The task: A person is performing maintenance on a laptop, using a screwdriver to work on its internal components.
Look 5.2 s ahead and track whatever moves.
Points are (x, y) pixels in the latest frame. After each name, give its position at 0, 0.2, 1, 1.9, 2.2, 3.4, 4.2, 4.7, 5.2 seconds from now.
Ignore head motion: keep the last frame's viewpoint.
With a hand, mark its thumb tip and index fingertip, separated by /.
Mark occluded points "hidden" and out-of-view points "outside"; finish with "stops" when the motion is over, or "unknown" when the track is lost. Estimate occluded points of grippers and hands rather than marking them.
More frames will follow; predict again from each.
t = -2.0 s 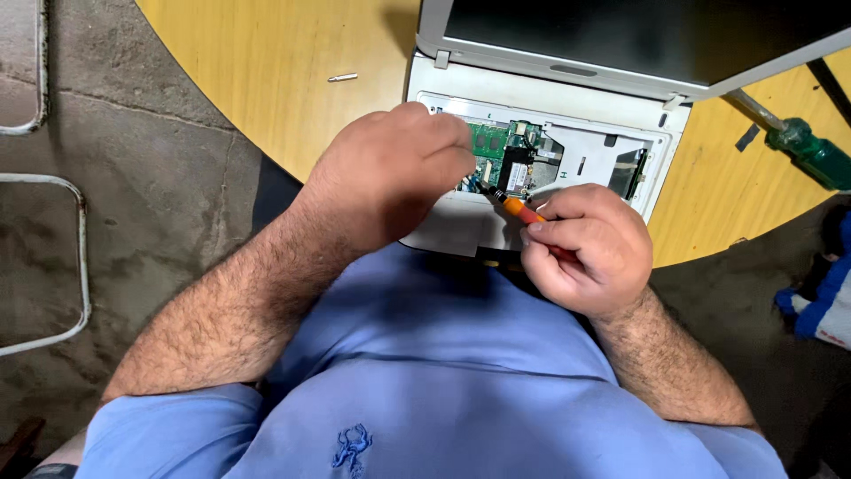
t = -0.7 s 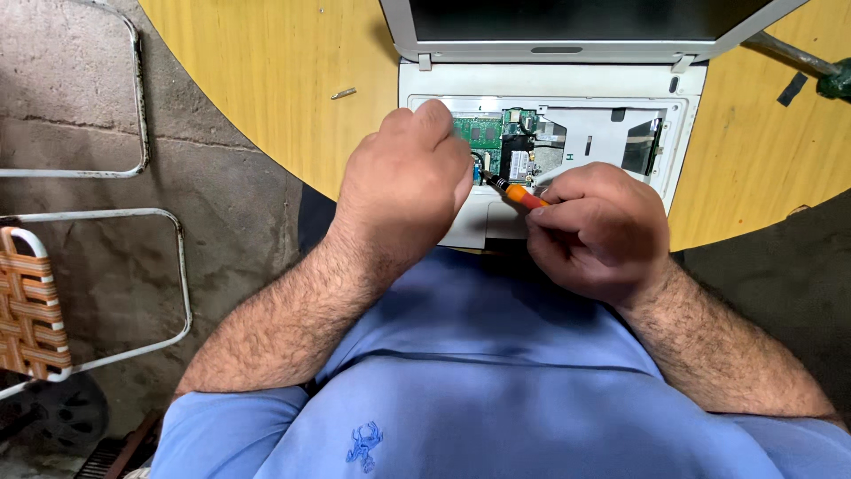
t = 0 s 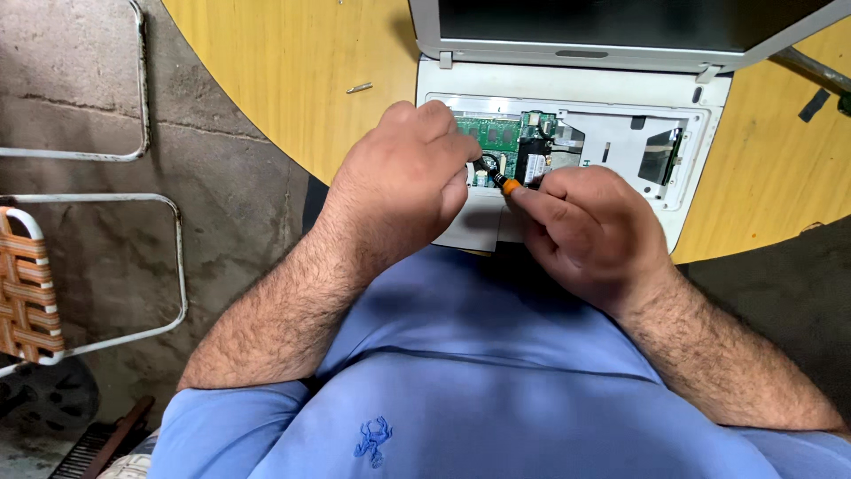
red and orange screwdriver: (521, 197) (520, 195) (523, 191) (539, 202) (543, 199) (549, 196) (541, 196) (543, 198) (531, 192)
left hand: (444, 167)/(451, 169) (449, 168)/(448, 171) (446, 171)/(444, 176) (459, 186)/(465, 175) (461, 193)/(456, 184) (465, 170)/(453, 185) (461, 182)/(449, 193) (449, 177)/(446, 191) (446, 173)/(441, 189)
right hand: (532, 203)/(514, 189) (532, 208)/(510, 197) (538, 209)/(521, 196) (541, 203)/(533, 196) (543, 202)/(539, 192) (550, 197)/(546, 187) (542, 196)/(538, 186) (547, 202)/(538, 192) (531, 192)/(531, 186)

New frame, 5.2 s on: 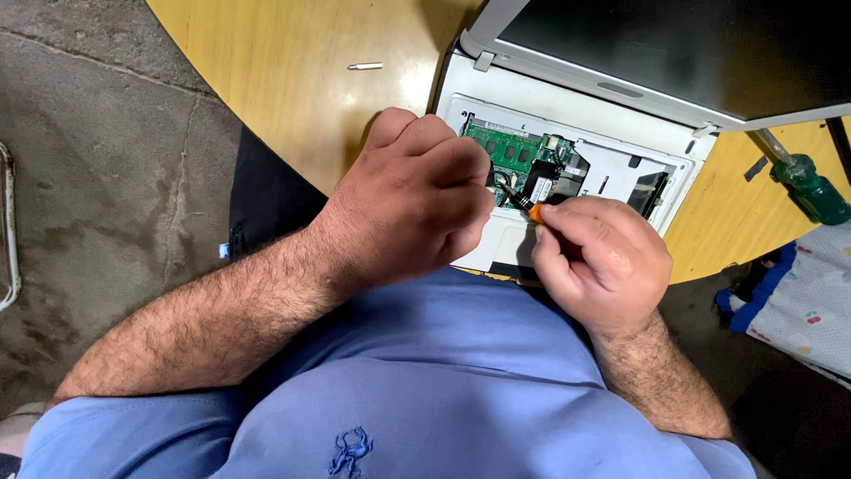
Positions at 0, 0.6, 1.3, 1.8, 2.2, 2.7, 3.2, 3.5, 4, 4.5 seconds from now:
red and orange screwdriver: (545, 220) (544, 217) (547, 217) (538, 215) (539, 211) (548, 215) (545, 218) (547, 215) (540, 216) (595, 225)
left hand: (469, 190)/(468, 210) (475, 200)/(460, 213) (476, 204)/(474, 209) (477, 212)/(469, 207) (482, 212)/(473, 202) (481, 205)/(472, 214) (484, 217)/(484, 195) (484, 215)/(480, 195) (480, 222)/(478, 203) (478, 269)/(474, 233)
right hand: (544, 219)/(547, 214) (547, 215)/(540, 206) (536, 214)/(538, 217) (540, 214)/(540, 203) (555, 221)/(533, 203) (551, 212)/(549, 201) (547, 220)/(539, 210) (552, 215)/(547, 203) (547, 217)/(541, 208) (577, 223)/(587, 209)

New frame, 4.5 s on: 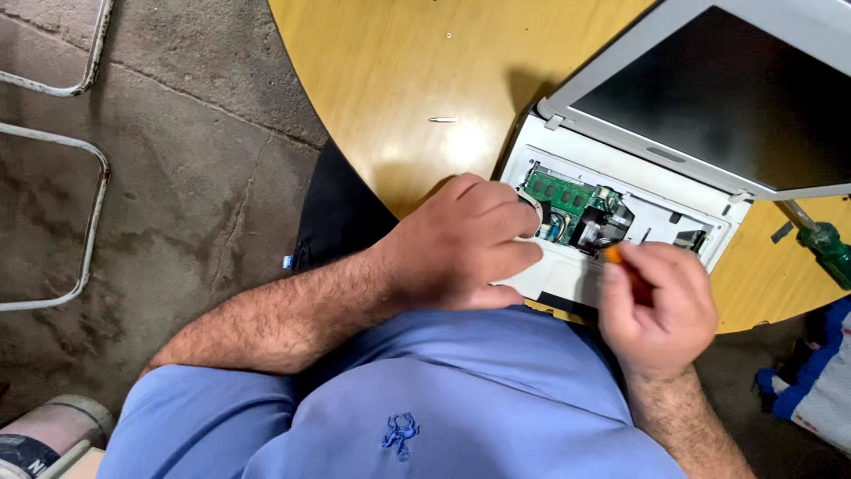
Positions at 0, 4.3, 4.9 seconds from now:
white laptop with exposed circuit board: (636, 176) outside (728, 254)
red and orange screwdriver: (624, 263) hidden (772, 395)
left hand: (517, 289)/(517, 255) (629, 141)/(665, 75) (550, 277)/(570, 188)
right hand: (608, 260)/(617, 248) outside (720, 370)/(745, 387)

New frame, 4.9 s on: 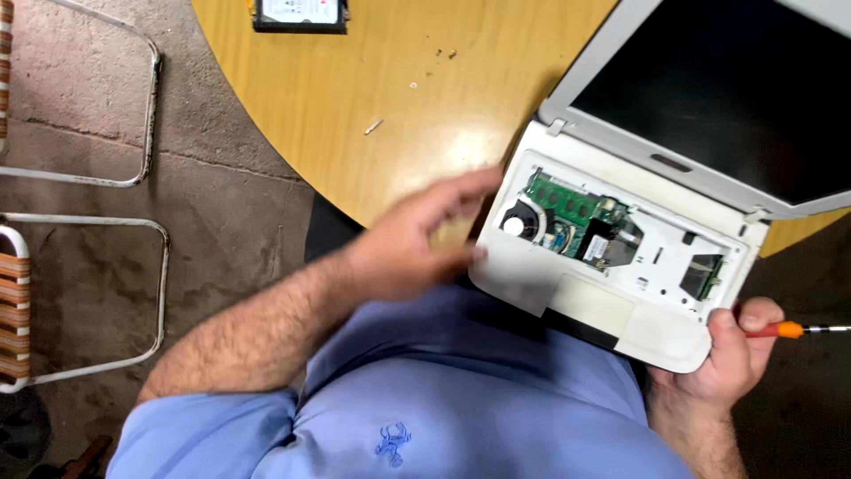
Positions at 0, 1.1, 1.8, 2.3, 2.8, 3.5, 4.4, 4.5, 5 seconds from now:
white laptop with exposed circuit board: (650, 186) (583, 166) (567, 160) (557, 159) stops
red and orange screwdriver: (779, 330) (683, 291) (672, 285) (671, 283) (595, 225) (550, 225) (525, 226) stops
left hand: (484, 240)/(490, 160) (434, 245)/(443, 205) (420, 63)/(431, 59) (408, 113)/(407, 121) (487, 187)/(482, 197) (466, 207)/(471, 220) (469, 212)/(471, 224) stops
right hand: (722, 315)/(747, 326) (648, 269)/(669, 294) (635, 263)/(664, 283) (632, 269)/(671, 277) (562, 234)/(587, 230) (540, 226)/(557, 218) (531, 230)/(539, 226) (531, 227)/(538, 227) (523, 232)/(535, 235)

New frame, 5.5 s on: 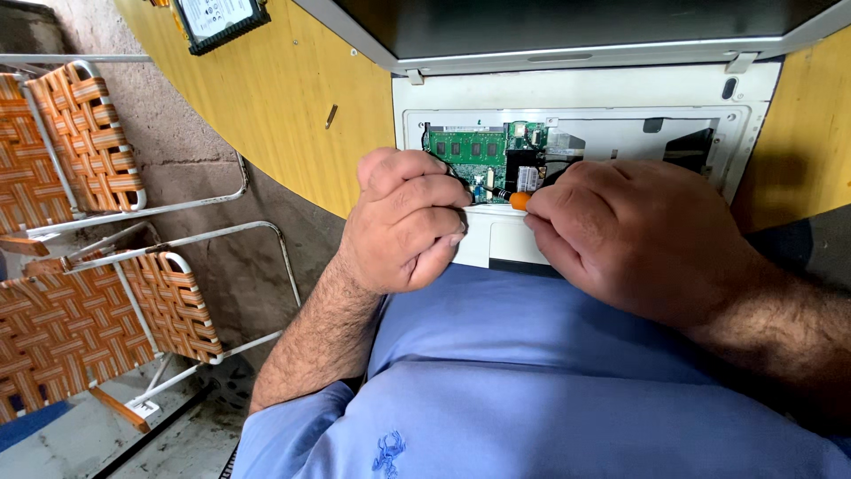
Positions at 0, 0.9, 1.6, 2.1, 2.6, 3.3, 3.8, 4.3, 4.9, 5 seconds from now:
red and orange screwdriver: (524, 202) (523, 201) (525, 202) (525, 201) (524, 207) (525, 204) (748, 175) outside (836, 91) (836, 91)
left hand: (452, 227)/(458, 227) (451, 225)/(458, 228) (458, 221)/(463, 227) (459, 221)/(461, 227) (458, 223)/(460, 227) (457, 225)/(460, 229) (442, 219)/(441, 222) (433, 197)/(432, 206) (433, 215)/(428, 220) (430, 214)/(426, 221)
right hand: (535, 207)/(548, 214) (537, 204)/(552, 214) (536, 206)/(553, 217) (538, 204)/(554, 218) (536, 211)/(553, 222) (534, 205)/(555, 222) (709, 211)/(777, 253) outside (495, 193)/(485, 186) (488, 194)/(484, 192)

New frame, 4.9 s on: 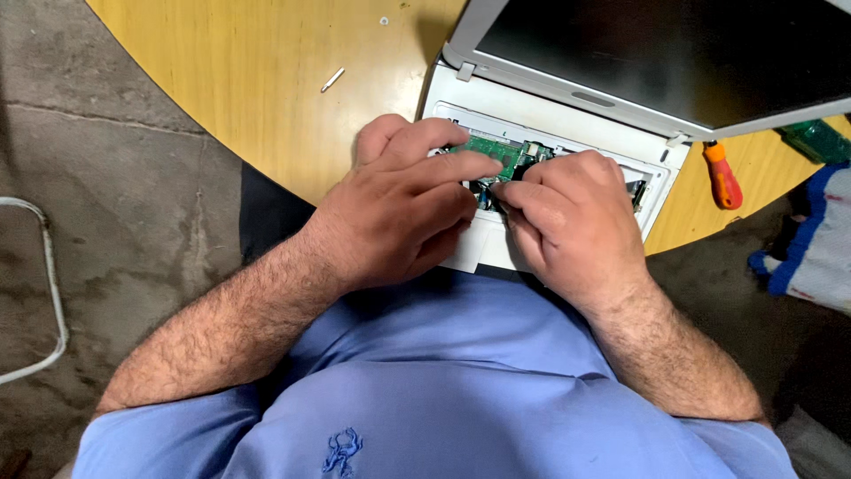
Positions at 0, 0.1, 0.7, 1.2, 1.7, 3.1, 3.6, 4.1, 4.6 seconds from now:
left hand: (454, 211)/(458, 214) (462, 209)/(456, 214) (450, 197)/(454, 199) (457, 188)/(455, 187) (443, 180)/(441, 197) (448, 196)/(444, 206) (438, 183)/(434, 206) stops
right hand: (508, 199)/(497, 191) (498, 199)/(494, 197) (484, 201)/(492, 192) (488, 194)/(495, 192) (486, 199)/(491, 189) (484, 206)/(493, 203) (486, 202)/(492, 200) stops

